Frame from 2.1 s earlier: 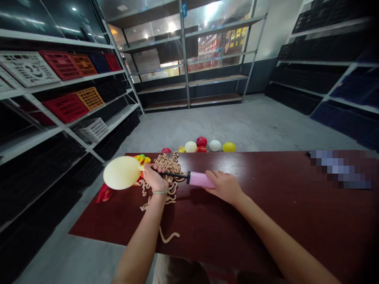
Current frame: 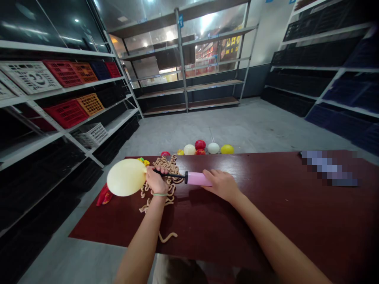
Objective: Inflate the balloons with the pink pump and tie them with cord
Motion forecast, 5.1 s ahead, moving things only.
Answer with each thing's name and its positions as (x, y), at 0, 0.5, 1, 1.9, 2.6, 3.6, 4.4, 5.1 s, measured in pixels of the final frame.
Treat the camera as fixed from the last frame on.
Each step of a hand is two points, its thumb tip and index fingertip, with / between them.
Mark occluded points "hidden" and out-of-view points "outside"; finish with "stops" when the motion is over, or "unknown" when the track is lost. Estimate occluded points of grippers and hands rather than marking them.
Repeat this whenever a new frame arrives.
pale yellow balloon: (126, 177) (129, 165) (111, 180) (109, 178) (102, 181) (128, 177) (109, 174) (114, 182)
left hand: (151, 163)/(153, 169) (163, 166)/(165, 171) (141, 166)/(140, 170) (146, 166)/(148, 171) (144, 164)/(146, 169) (159, 162)/(162, 168) (147, 161)/(150, 166) (144, 163)/(148, 168)
right hand: (204, 184)/(204, 173) (196, 189)/(198, 180) (208, 180)/(208, 170) (205, 183)/(205, 174) (210, 179)/(208, 169) (207, 183)/(206, 174) (207, 182)/(206, 174) (211, 179)/(210, 171)

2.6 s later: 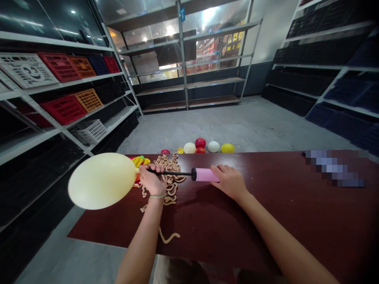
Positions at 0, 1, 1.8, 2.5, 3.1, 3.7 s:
pale yellow balloon: (102, 181) (129, 176) (109, 173) (114, 180) (121, 162) (133, 155)
pink hand pump: (203, 174) (202, 176) (201, 177) (204, 175) (193, 180) (194, 181)
left hand: (146, 162)/(147, 168) (161, 161)/(165, 166) (148, 160)/(152, 165) (145, 161)/(150, 167) (160, 161)/(166, 167) (165, 162)/(171, 169)
right hand: (213, 179)/(211, 169) (210, 182)/(209, 173) (210, 181)/(209, 173) (214, 178)/(213, 170) (204, 185)/(204, 175) (202, 187)/(202, 176)

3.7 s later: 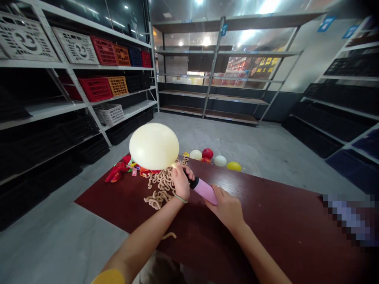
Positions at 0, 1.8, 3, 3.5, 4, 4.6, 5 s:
pale yellow balloon: (154, 146) (145, 147) (131, 170) (153, 144) (131, 167) (134, 171) (152, 150)
pink hand pump: (203, 189) (198, 187) (212, 187) (201, 188) (204, 188) (213, 186) (201, 189)
left hand: (181, 161)/(184, 170) (177, 159)/(180, 167) (165, 158)/(166, 163) (181, 162)/(182, 168) (169, 158)/(170, 165) (169, 157)/(169, 162) (181, 163)/(183, 169)
right hand: (207, 196)/(210, 186) (204, 196)/(207, 185) (222, 194)/(222, 183) (208, 196)/(210, 187) (212, 196)/(215, 188) (222, 194)/(223, 183) (207, 198)/(210, 188)

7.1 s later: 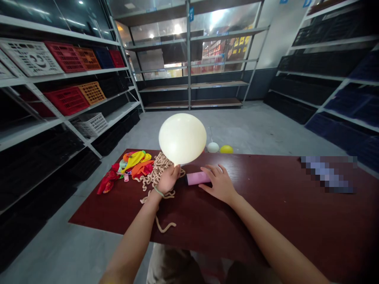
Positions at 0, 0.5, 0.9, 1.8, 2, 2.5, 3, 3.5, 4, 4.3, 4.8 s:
pale yellow balloon: (182, 139) (200, 146) (186, 142) (212, 147) (213, 146) (196, 143) (188, 146) (193, 148) (194, 153) (193, 147) (191, 147)
short beige cord: (163, 230) (163, 230) (163, 230) (163, 230) (163, 230) (163, 230) (165, 216) (196, 157) (159, 141) (173, 154) (184, 161)
left hand: (179, 165)/(179, 176) (181, 170)/(180, 176) (181, 171)/(180, 175) (185, 171)/(184, 176) (181, 167)/(182, 177) (178, 166)/(179, 169) (181, 168)/(181, 172) (184, 169)/(184, 173) (182, 167)/(182, 171) (179, 166)/(179, 168) (179, 164)/(179, 168)
right hand: (201, 184)/(201, 169) (212, 174)/(216, 166) (189, 169)/(177, 162) (189, 162)/(185, 163) (191, 160)/(184, 160) (183, 178)/(171, 176) (177, 207)/(179, 210) (203, 152)/(202, 153) (170, 131)/(169, 132) (181, 150)/(181, 151) (192, 163)/(192, 165)

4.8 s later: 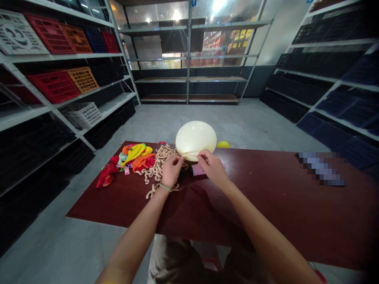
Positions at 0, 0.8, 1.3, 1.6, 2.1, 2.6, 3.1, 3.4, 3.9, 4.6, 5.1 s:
pale yellow balloon: (196, 140) (180, 125) (186, 128) (186, 130) (186, 135) (195, 141) (196, 143) (204, 143) (207, 147) (207, 145) (198, 141)
short beige cord: (189, 154) (183, 156) (182, 157) (185, 155) (186, 157) (190, 153) (191, 157) (186, 152) (178, 160) (178, 157) (184, 157)
left hand: (184, 157)/(184, 161) (174, 150)/(175, 155) (176, 151)/(177, 156) (176, 151)/(178, 155) (179, 154)/(177, 152) (189, 160)/(192, 161) (189, 160)/(189, 167) (194, 166)/(190, 170) (189, 159)/(191, 169) (187, 156)/(191, 165) (191, 159)/(189, 160)
right hand: (198, 157)/(198, 158) (185, 148)/(186, 151) (185, 152)/(185, 151) (193, 152)/(193, 154) (197, 153)/(196, 153) (195, 145)/(193, 146) (193, 153)/(194, 151) (182, 155)/(183, 154) (196, 153)/(186, 148) (197, 152)/(195, 157) (205, 166)/(204, 169)

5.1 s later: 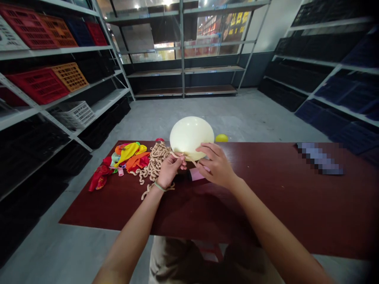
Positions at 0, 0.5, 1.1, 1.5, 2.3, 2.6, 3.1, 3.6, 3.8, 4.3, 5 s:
short beige cord: (178, 155) (187, 167) (182, 166) (182, 167) (183, 169) (197, 177) (200, 175) (200, 172) (198, 170) (192, 166) (192, 168)
left hand: (186, 157)/(184, 158) (194, 169)/(193, 168) (190, 167)/(187, 166) (187, 166)/(186, 165) (190, 169)/(191, 168) (189, 166)/(189, 164) (192, 170)/(196, 168) (190, 173)/(200, 168) (190, 168)/(195, 162) (189, 162)/(189, 159) (191, 168)/(197, 165)

